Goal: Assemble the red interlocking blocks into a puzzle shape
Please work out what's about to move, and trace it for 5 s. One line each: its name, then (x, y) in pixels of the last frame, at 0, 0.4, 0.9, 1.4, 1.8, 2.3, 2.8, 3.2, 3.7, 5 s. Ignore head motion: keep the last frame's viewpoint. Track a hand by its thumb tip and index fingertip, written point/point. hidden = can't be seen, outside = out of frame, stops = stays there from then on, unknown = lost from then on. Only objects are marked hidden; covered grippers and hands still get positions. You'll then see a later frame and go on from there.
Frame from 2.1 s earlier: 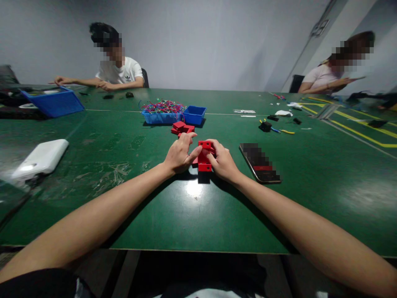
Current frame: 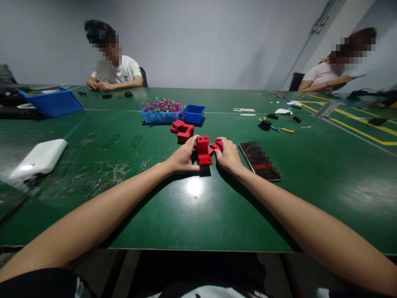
right hand: (216, 149)/(214, 141) (226, 131)/(219, 140) (220, 132)/(216, 141) (213, 147)/(215, 140) (220, 146)/(220, 139) (219, 148)/(220, 139) (218, 145)/(221, 139) (218, 143)/(219, 137) (211, 142)/(219, 136) (212, 136)/(214, 138)

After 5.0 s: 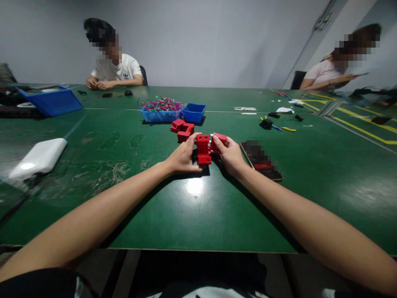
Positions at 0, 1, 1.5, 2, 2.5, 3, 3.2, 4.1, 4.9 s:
right hand: (212, 135)/(214, 136) (224, 144)/(224, 140) (220, 140)/(220, 138) (214, 141)/(217, 139) (220, 140)/(219, 134) (220, 138)/(221, 137) (219, 139)/(221, 137) (210, 140)/(214, 139) (213, 135)/(213, 136)

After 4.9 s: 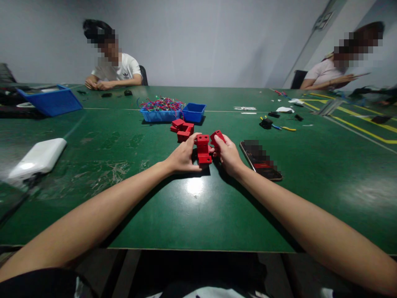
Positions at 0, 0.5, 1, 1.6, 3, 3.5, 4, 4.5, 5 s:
flat red puzzle block: (218, 138) (214, 145) (212, 145) (208, 148) stops

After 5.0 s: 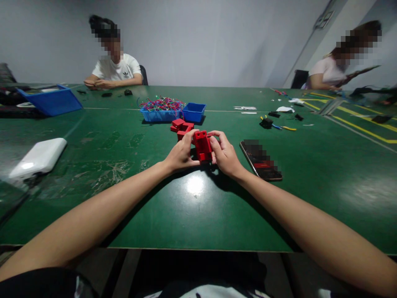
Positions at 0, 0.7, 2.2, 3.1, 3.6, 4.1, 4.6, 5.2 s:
right hand: (210, 138)/(207, 136) (206, 139)/(205, 133) (202, 147)/(202, 131) (209, 155)/(204, 144) (216, 138)/(217, 137) (213, 140)/(216, 137) (216, 148)/(218, 142) (219, 148)/(220, 138)

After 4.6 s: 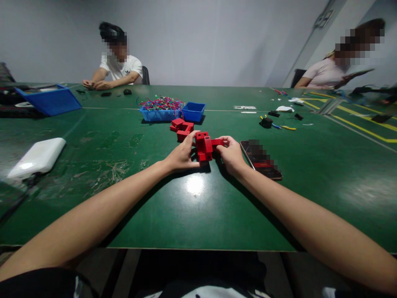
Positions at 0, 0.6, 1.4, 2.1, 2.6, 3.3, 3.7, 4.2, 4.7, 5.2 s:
right hand: (215, 147)/(217, 141) (219, 148)/(220, 138) (214, 136)/(219, 136) (212, 144)/(216, 136) (210, 142)/(211, 136) (211, 142)/(214, 130) (209, 150)/(216, 132) unknown

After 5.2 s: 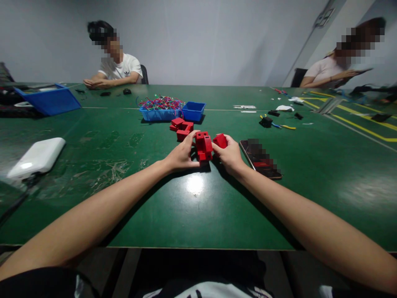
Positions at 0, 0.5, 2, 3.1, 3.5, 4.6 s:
flat red puzzle block: (208, 145) (208, 145) (209, 145) (208, 144) (205, 139) (204, 135)
flat red puzzle block: (220, 142) (219, 142) (219, 140) (215, 139) (218, 134) (209, 144)
right hand: (208, 142)/(216, 137) (209, 148)/(216, 136) (226, 130)/(214, 138) (214, 139)/(216, 137) (217, 132)/(222, 136) (198, 150)/(208, 140)

